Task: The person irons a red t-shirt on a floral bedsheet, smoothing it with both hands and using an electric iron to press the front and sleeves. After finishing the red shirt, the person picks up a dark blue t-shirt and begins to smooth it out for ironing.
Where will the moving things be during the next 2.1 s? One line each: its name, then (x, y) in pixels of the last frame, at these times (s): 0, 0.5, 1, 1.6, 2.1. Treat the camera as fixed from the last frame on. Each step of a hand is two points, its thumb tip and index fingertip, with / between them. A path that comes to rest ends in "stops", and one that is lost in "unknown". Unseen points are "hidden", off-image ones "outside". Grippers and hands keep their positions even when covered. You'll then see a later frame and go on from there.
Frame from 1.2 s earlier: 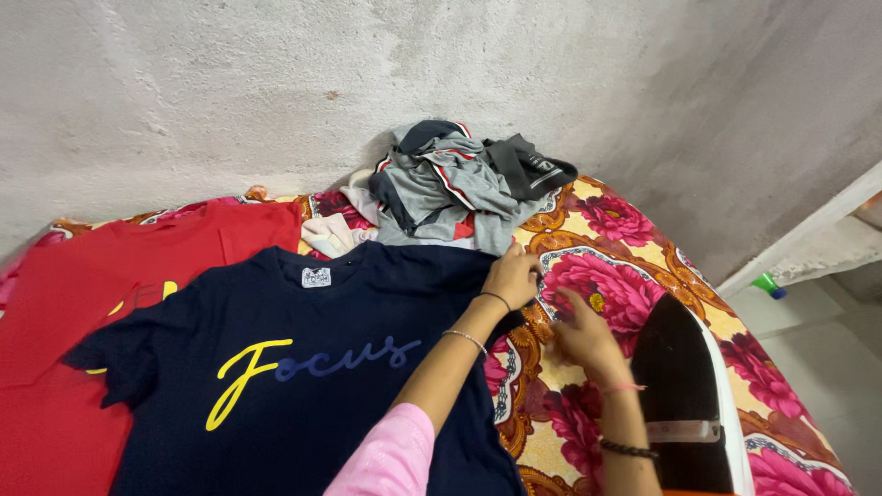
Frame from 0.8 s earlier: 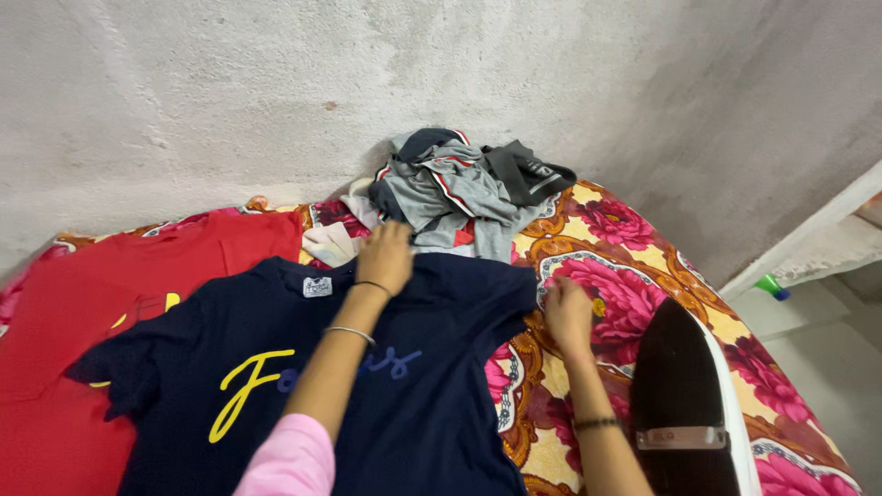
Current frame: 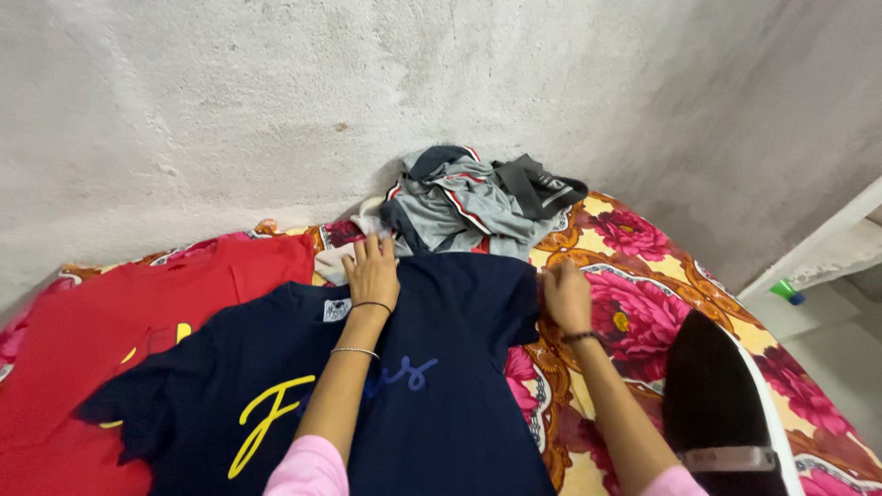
dark blue "Focus" t-shirt: (338, 411) (338, 433) (330, 464) (307, 437) (278, 430)
left hand: (392, 259)/(387, 246) (460, 358)/(449, 326) (273, 370)/(249, 347) (104, 450)/(69, 447) outside
right hand: (542, 271)/(551, 272) (535, 334)/(550, 342) (443, 329)/(456, 301) (31, 412)/(57, 387) (35, 337)/(51, 335)

